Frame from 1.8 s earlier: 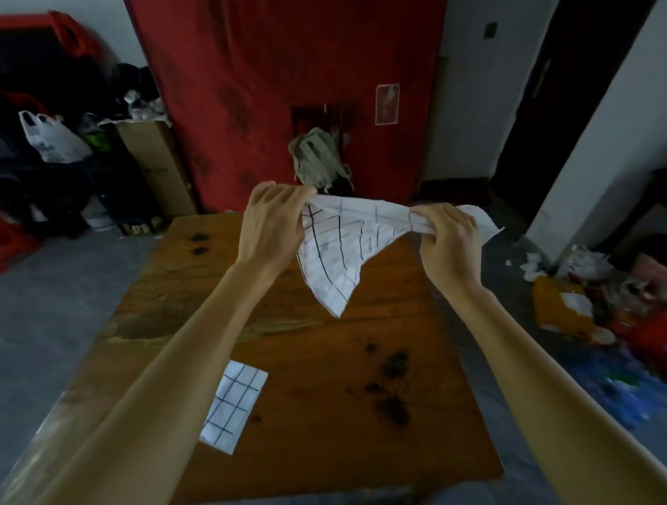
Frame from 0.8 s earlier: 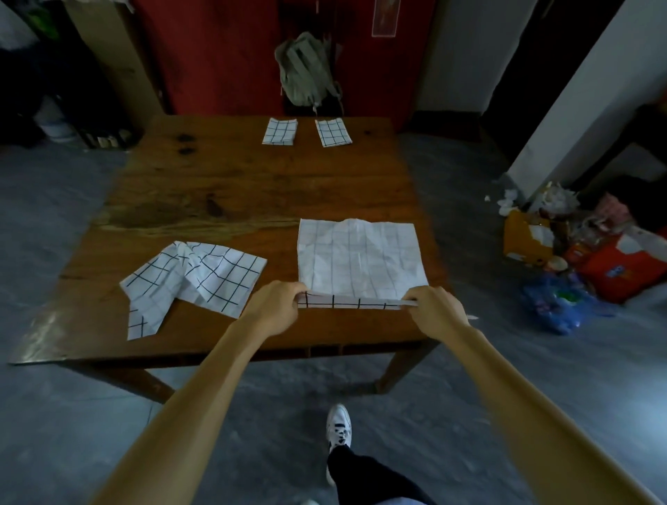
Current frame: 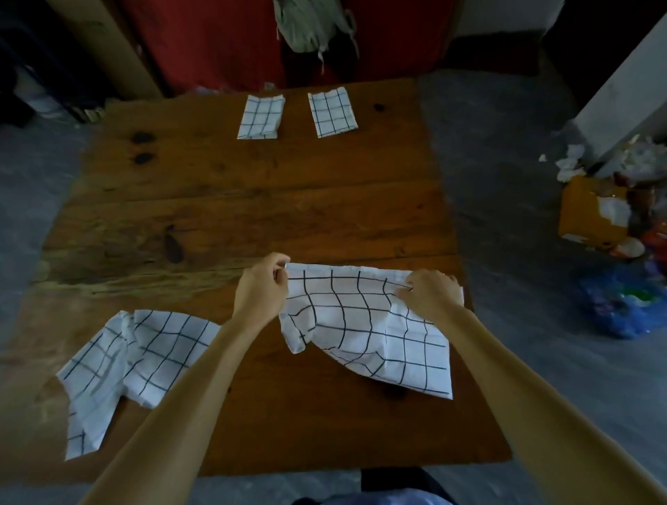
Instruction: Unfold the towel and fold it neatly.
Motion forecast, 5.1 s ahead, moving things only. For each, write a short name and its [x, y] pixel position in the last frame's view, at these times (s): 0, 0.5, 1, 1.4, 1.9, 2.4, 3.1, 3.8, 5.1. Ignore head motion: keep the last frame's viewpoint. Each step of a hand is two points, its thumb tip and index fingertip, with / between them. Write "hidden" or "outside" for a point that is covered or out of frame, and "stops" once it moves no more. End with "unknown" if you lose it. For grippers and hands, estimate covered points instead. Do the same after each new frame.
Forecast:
white towel with black grid pattern: [370, 323] [359, 317] [347, 319] [353, 320] [342, 319] [334, 313] [332, 307] [335, 319] [337, 321]
left hand: [282, 266]/[287, 256] [289, 260]/[293, 251] [287, 297]/[289, 296] [288, 324]/[285, 322] [264, 313]/[268, 318] [262, 323]/[256, 309] [270, 352]/[248, 310] [290, 335]/[285, 302] [321, 332]/[310, 301]
right hand: [397, 284]/[413, 298] [365, 275]/[371, 261] [339, 302]/[350, 280] [322, 333]/[335, 305] [312, 370]/[334, 326] [330, 364]/[327, 325] [335, 351]/[337, 330] [348, 356]/[345, 337] [367, 326]/[373, 300]

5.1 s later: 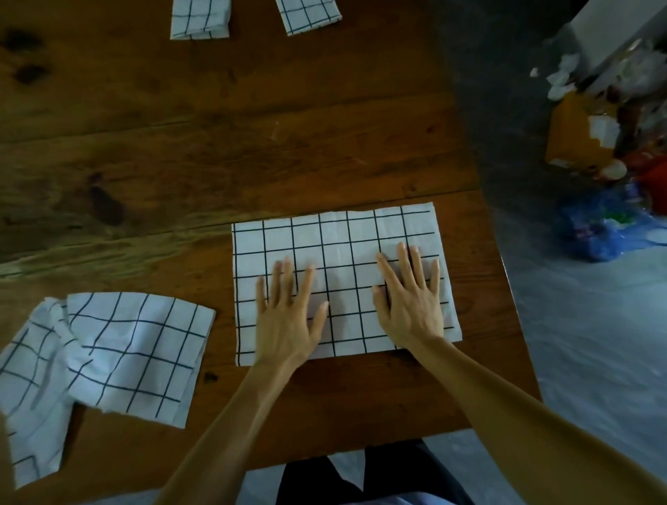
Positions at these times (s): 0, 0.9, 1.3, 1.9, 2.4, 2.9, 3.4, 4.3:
white towel with black grid pattern: [342, 283] [342, 282] [343, 282] [339, 282] [339, 293] [341, 287] [342, 284] [316, 324]
left hand: [324, 299]/[305, 262] [360, 295]/[342, 261] [305, 302]/[280, 266] [305, 288]/[286, 251] [333, 341]/[327, 292] [322, 352]/[323, 340] [302, 347]/[316, 320] [273, 254]/[275, 266]
right hand: [378, 286]/[382, 253] [380, 287]/[385, 252] [381, 284]/[387, 249] [380, 284]/[385, 248] [370, 292]/[372, 256] [350, 355]/[355, 313] [363, 338]/[356, 318] [430, 305]/[375, 275]

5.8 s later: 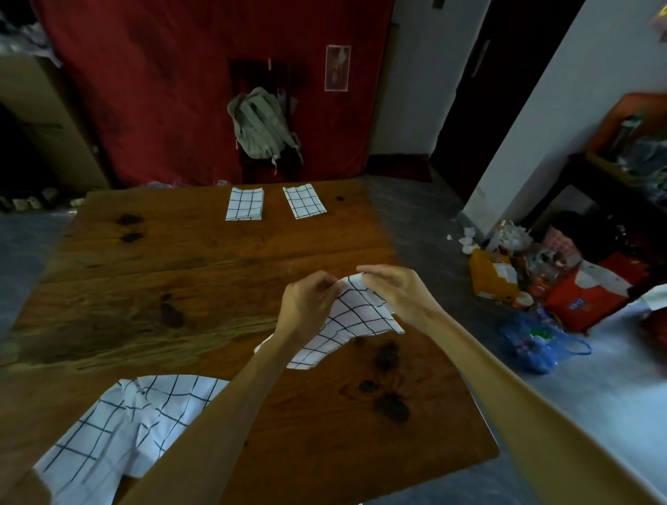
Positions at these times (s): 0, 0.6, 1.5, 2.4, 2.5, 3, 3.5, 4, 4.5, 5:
white towel with black grid pattern: [344, 318] [337, 311] [336, 292] [346, 296] [348, 296] [351, 303] [355, 299] [349, 306] [353, 285] [367, 273]
left hand: [342, 285]/[339, 285] [338, 279]/[338, 274] [311, 251]/[311, 250] [312, 248]/[322, 252] [314, 250]/[322, 254] [319, 254]/[328, 259] [323, 253]/[333, 252] [348, 247]/[361, 249] [320, 272]/[323, 277] [323, 278]/[316, 267]
right hand: [363, 275]/[354, 268] [351, 268]/[346, 270] [372, 266]/[371, 250] [397, 259]/[390, 252] [399, 259]/[391, 251] [405, 265]/[398, 257] [408, 264]/[400, 254] [349, 243]/[344, 236] [369, 214]/[368, 207] [386, 205]/[382, 198]

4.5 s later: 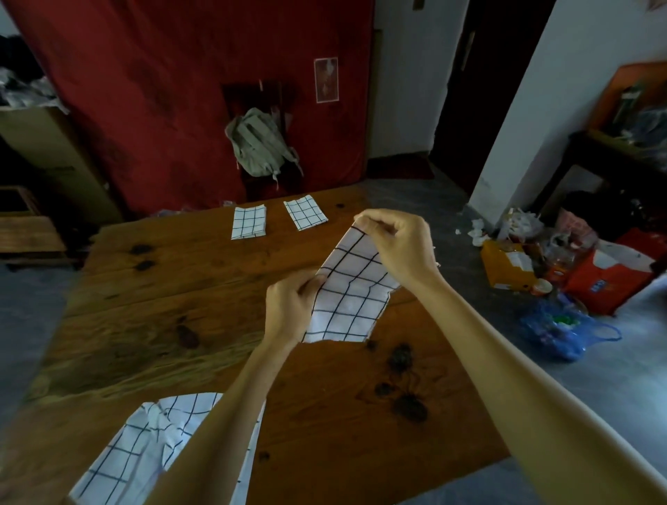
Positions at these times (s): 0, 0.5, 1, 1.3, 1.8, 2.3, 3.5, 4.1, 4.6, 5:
white towel with black grid pattern: [352, 289] [366, 277] [352, 273] [348, 268] [339, 263] [353, 279] [351, 268] [352, 266] [353, 283] [326, 275]
left hand: [320, 280]/[324, 285] [324, 285]/[317, 276] [324, 272]/[323, 287] [322, 259]/[319, 276] [316, 229]/[322, 243] [340, 233]/[345, 250] [319, 238]/[323, 239] [343, 233]/[342, 232] [348, 229]/[353, 235] [310, 211]/[309, 214]
right hand: [360, 219]/[358, 212] [375, 208]/[371, 202] [363, 215]/[359, 207] [365, 200]/[362, 192] [354, 233]/[345, 244] [359, 240]/[352, 236] [381, 224]/[374, 224] [364, 234]/[357, 237] [343, 243]/[342, 254] [357, 263]/[354, 267]

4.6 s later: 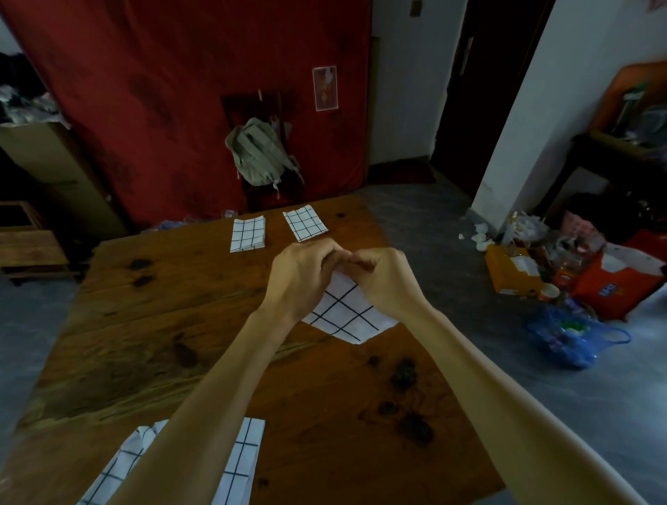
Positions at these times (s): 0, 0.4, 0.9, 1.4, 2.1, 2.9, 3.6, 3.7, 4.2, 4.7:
white towel with black grid pattern: [349, 304] [321, 296] [328, 289] [324, 307] [347, 331] outside outside [663, 233] [535, 170] [487, 113]
left hand: [343, 248]/[348, 253] [303, 230]/[303, 232] [336, 255]/[336, 258] [315, 243]/[316, 242] [336, 294]/[330, 274] outside outside [632, 225]/[624, 214] [518, 168]/[508, 161] [473, 117]/[469, 112]
right hand: [338, 262]/[337, 274] [354, 282]/[351, 286] [350, 285]/[341, 266] [358, 301]/[352, 298] [364, 317]/[367, 331] outside outside outside [545, 167]/[541, 149] [487, 114]/[484, 100]

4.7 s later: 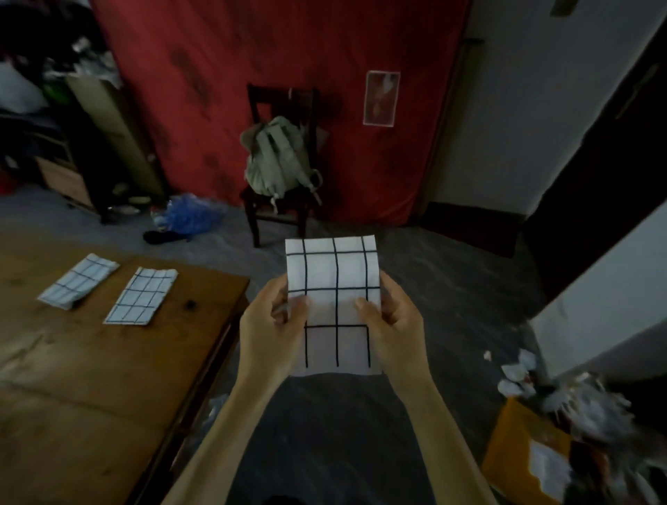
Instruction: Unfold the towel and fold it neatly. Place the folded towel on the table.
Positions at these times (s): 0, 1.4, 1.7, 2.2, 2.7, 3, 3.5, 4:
white towel with black grid pattern: [335, 305] [189, 109] [145, 118] [35, 155] [5, 242] [3, 248] [3, 248] hidden
left hand: [306, 297]/[306, 281] [180, 121]/[171, 113] [137, 134]/[123, 129] [30, 174]/[15, 171] [9, 256]/[2, 276] [7, 265]/[7, 284] outside outside
right hand: [357, 299]/[369, 264] [194, 118]/[183, 109] [149, 129]/[132, 117] [43, 163]/[14, 156] outside outside outside outside

